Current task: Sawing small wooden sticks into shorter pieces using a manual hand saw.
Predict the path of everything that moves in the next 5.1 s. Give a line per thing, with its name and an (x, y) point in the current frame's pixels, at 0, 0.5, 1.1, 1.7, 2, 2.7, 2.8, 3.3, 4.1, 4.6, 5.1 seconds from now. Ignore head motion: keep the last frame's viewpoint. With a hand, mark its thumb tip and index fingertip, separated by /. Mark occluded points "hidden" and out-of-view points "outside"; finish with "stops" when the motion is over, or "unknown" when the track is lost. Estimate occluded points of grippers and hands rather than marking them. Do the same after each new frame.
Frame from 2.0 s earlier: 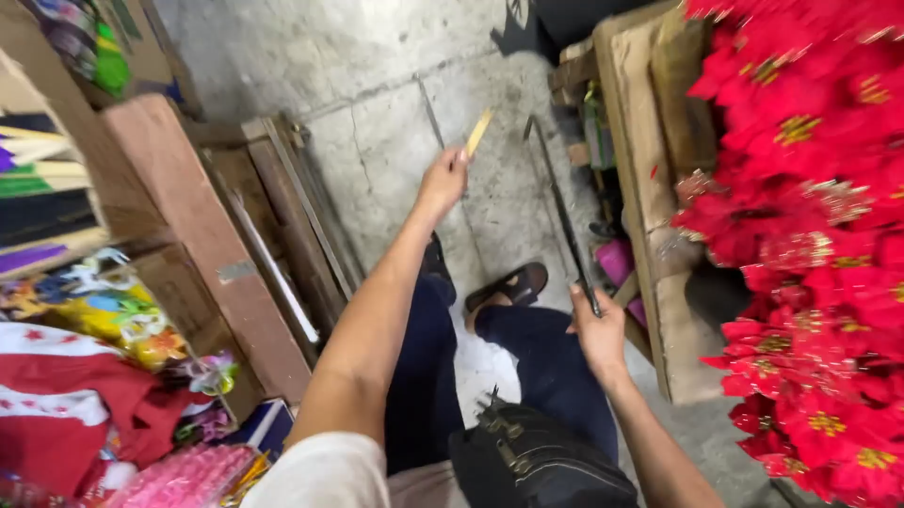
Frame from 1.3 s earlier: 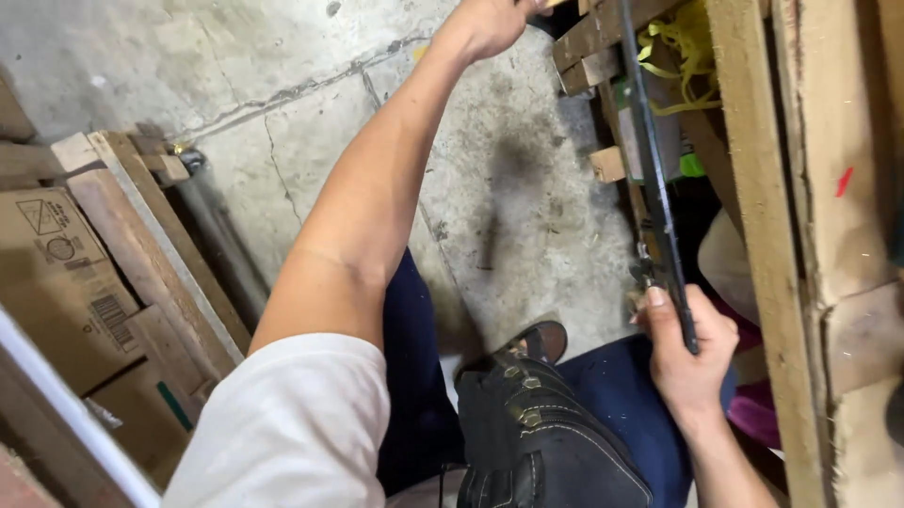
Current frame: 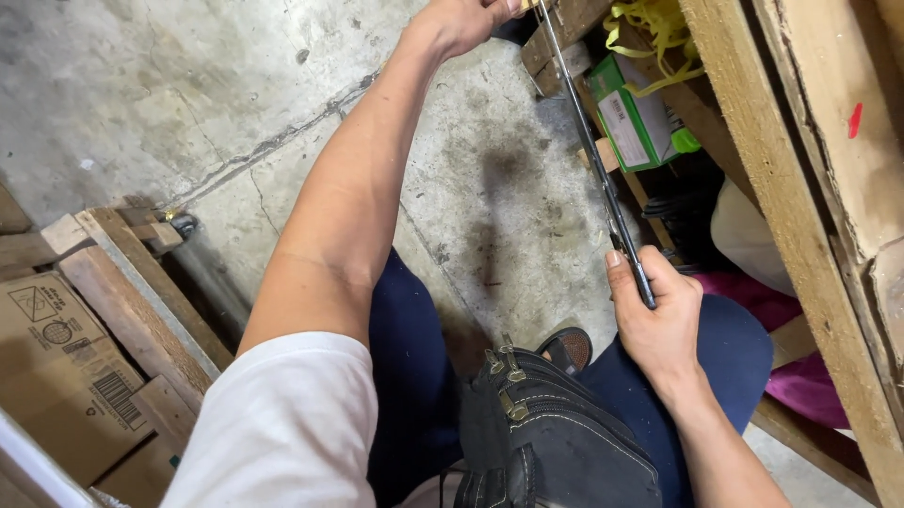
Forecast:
black hacksaw with orange blade: (588, 141) (573, 126) (574, 117) (570, 121) (574, 123) (595, 116) (588, 116) (564, 96) (560, 60) (566, 27) (573, 49)
left hand: outside (519, 14)/(519, 21) (513, 11)/(523, 28) (492, 6)/(507, 23) (519, 13)/(517, 27) (518, 15)/(521, 40) (519, 13)/(523, 40) (520, 15)/(526, 30) (526, 16)/(528, 28) (515, 33)/(511, 45) (524, 35)/(521, 20)
right hand: (613, 255)/(644, 302) (621, 259)/(667, 298) (613, 239)/(621, 281) (613, 244)/(644, 289) (614, 250)/(652, 294) (630, 245)/(632, 289) (625, 244)/(632, 285) (601, 222)/(628, 265) (596, 179)/(621, 216) (594, 140)/(602, 183) (613, 170)/(633, 214)

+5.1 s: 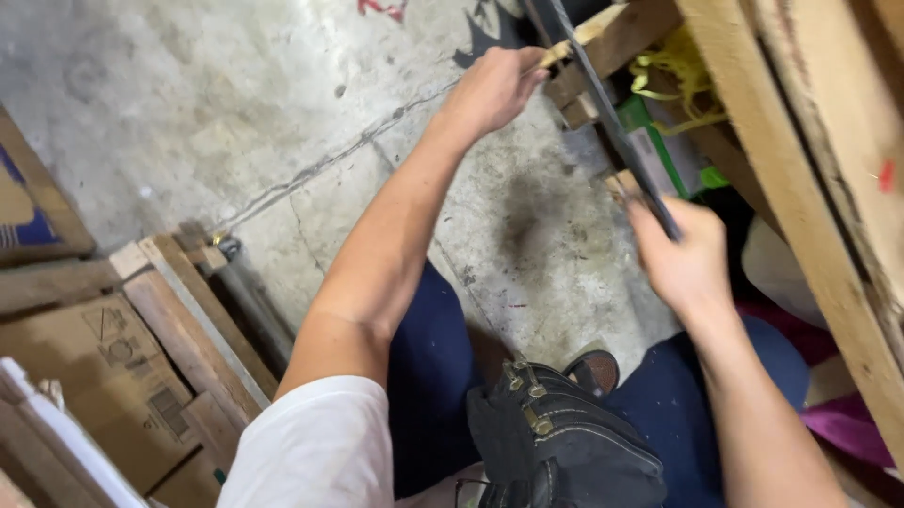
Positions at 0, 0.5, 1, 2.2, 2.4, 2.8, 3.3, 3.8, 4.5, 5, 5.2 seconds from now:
black hacksaw with orange blade: (595, 92) (570, 75) (556, 34) (561, 20) (552, 22) (554, 13) (560, 22) (610, 113) (571, 56) (541, 103) (566, 115)
long flat wooden stick: (544, 59) (541, 62) (539, 58) (544, 60) (544, 59) (541, 66) (544, 68) (542, 62) (544, 66) (523, 85) (544, 118)
left hand: (547, 75)/(545, 60) (536, 78)/(542, 59) (540, 75)/(543, 60) (545, 67)/(547, 58) (544, 73)/(544, 71) (541, 70)/(544, 68) (551, 66)/(548, 79) (542, 63)/(549, 73) (548, 63)/(545, 69) (520, 93)/(514, 103) (553, 123)/(540, 137)
right hand: (635, 205)/(655, 248) (615, 183)/(617, 206) (601, 154)/(604, 185) (622, 127)/(621, 189) (615, 135)/(617, 193) (616, 126)/(615, 187) (625, 138)/(621, 198) (677, 228)/(675, 283) (643, 163)/(648, 209) (603, 215)/(614, 259) (633, 226)/(641, 273)

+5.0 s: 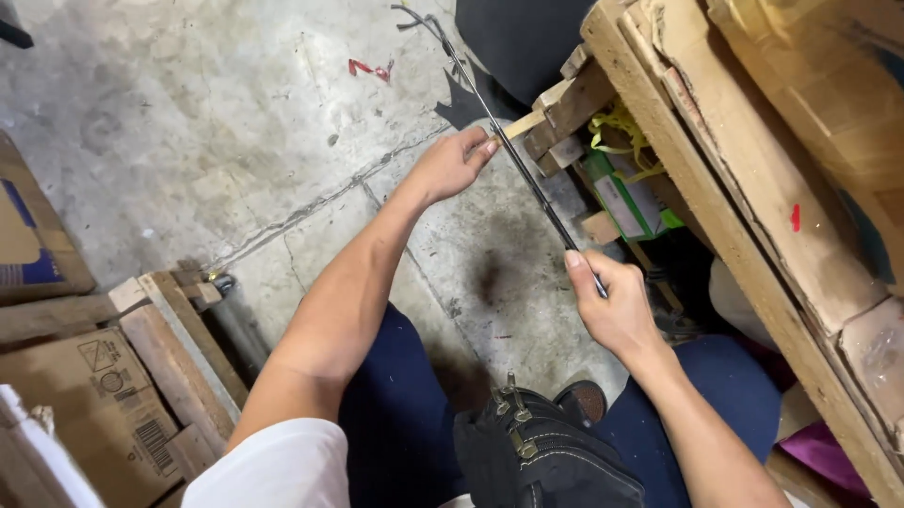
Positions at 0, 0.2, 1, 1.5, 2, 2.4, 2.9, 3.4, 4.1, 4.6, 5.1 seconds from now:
black hacksaw with orange blade: (511, 155) (535, 166) (549, 164) (547, 155) (547, 165) (555, 172) (557, 171) (582, 194) (584, 195) (573, 212) (571, 197)
long flat wooden stick: (497, 138) (518, 166) (514, 172) (508, 174) (502, 173) (499, 170) (506, 172) (516, 188) (498, 172) stops
left hand: (494, 145)/(490, 154) (525, 172)/(516, 182) (529, 166)/(517, 175) (523, 170)/(517, 181) (516, 165)/(510, 174) (518, 173)/(500, 172) (523, 171)/(509, 173) (525, 192)/(509, 198) (523, 157)/(523, 155) (526, 155)/(531, 166) (524, 158)/(529, 166)
right hand: (572, 254)/(584, 295) (600, 264)/(609, 308) (601, 240)/(609, 283) (600, 225)/(601, 262) (610, 260)/(603, 263) (613, 267)/(618, 313) (608, 259)/(606, 301) (656, 324)/(655, 362) (650, 296)/(650, 338) (640, 320)/(645, 357) (631, 305)/(635, 346)

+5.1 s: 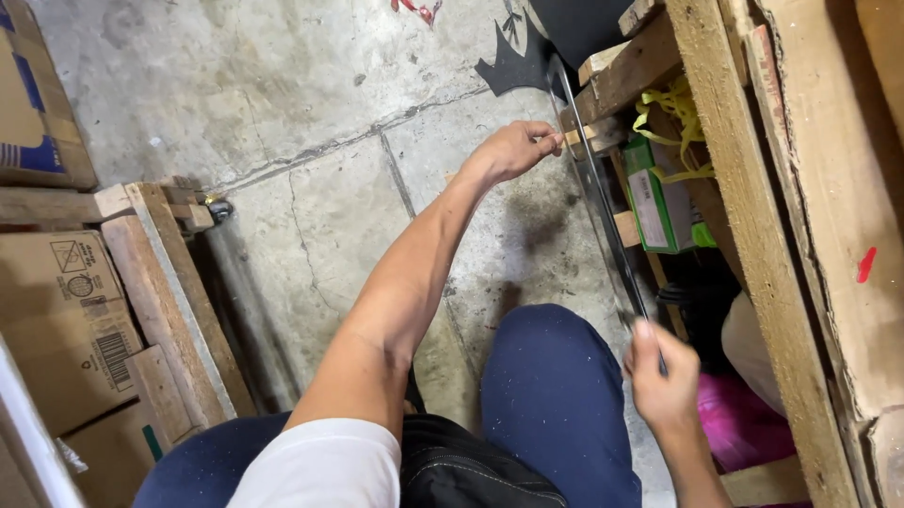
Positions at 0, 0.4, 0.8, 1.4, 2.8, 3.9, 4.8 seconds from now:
black hacksaw with orange blade: (599, 190) (570, 161) (569, 122) (460, 51) (481, 204) (482, 220) (482, 220)
long flat wooden stick: (534, 150) (550, 182) (452, 154) (442, 197) (400, 211) (515, 226) (548, 189)
short wooden stick piece: hidden hidden hidden hidden (447, 185) (549, 198) (573, 177)
left hand: (559, 139)/(562, 149) (564, 180)/(566, 190) (457, 160)/(470, 141) (457, 191)/(484, 187) (444, 194)/(440, 196) (550, 181)/(554, 212) (558, 197)/(564, 173)
right hand: (637, 324)/(630, 369) (617, 285)/(612, 323) (614, 256)/(601, 306) (490, 180)/(507, 180) (543, 298)/(540, 280) (560, 190)/(563, 197) (582, 173)/(584, 169)

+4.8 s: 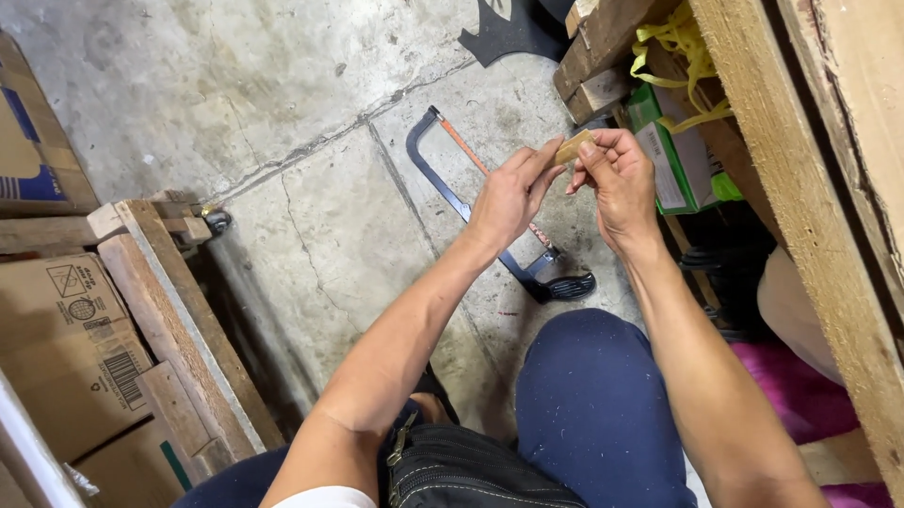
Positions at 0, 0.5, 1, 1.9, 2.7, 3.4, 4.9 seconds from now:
black hacksaw with orange blade: (484, 206) (484, 206) (484, 206) (484, 206) (484, 206) (496, 213) (612, 169)
long flat wooden stick: (548, 164) (550, 171) (553, 177) (545, 171) (530, 185) (501, 151) (550, 124)
short wooden stick piece: (573, 147) (574, 153) (587, 159) (576, 160) (560, 174) (528, 134) (571, 110)
left hand: (560, 171)/(563, 144) (562, 178)/(564, 151) (556, 177)/(565, 166) (549, 175)/(554, 159) (539, 193)/(545, 190) (511, 150)/(514, 148) (557, 122)/(562, 131)
right hand: (583, 141)/(585, 137) (585, 141)/(586, 141) (605, 150)/(607, 146) (591, 156)/(596, 150) (578, 163)/(576, 165) (561, 315)/(560, 299) (634, 278)/(630, 297)

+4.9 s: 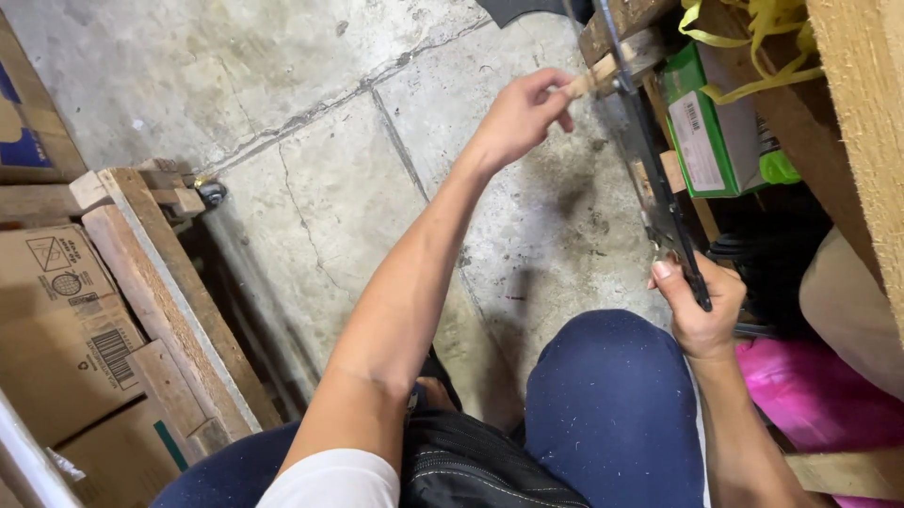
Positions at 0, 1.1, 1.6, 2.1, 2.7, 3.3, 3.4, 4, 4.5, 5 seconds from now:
black hacksaw with orange blade: (643, 141) (644, 134) (631, 73) (648, 137) (627, 68) (602, 53) (601, 84) (607, 9) (612, 22) (605, 21)
long flat wooden stick: (573, 89) (583, 71) (585, 65) (578, 68) (583, 63) (598, 95) (604, 142) (584, 68) stops
short wooden stick piece: (596, 75) (494, 154) (494, 154) (494, 154) (494, 154) (494, 154) (494, 154) hidden hidden hidden
left hand: (582, 86)/(587, 98) (585, 71)/(583, 81) (592, 70)/(581, 56) (583, 75)/(554, 79) (592, 67)/(564, 90) (591, 103)/(592, 93) (603, 151)/(601, 148) (591, 82)/(566, 80) (594, 83)/(564, 86) (600, 64)/(568, 68)
right hand: (658, 263)/(652, 283) (674, 283)/(679, 322) (666, 203)/(660, 249) (731, 305)/(707, 353) (698, 198)/(691, 250) (652, 175)/(644, 229) (658, 210)/(649, 258) (678, 143)/(653, 201) (687, 175)/(662, 236) (676, 167)/(661, 221)

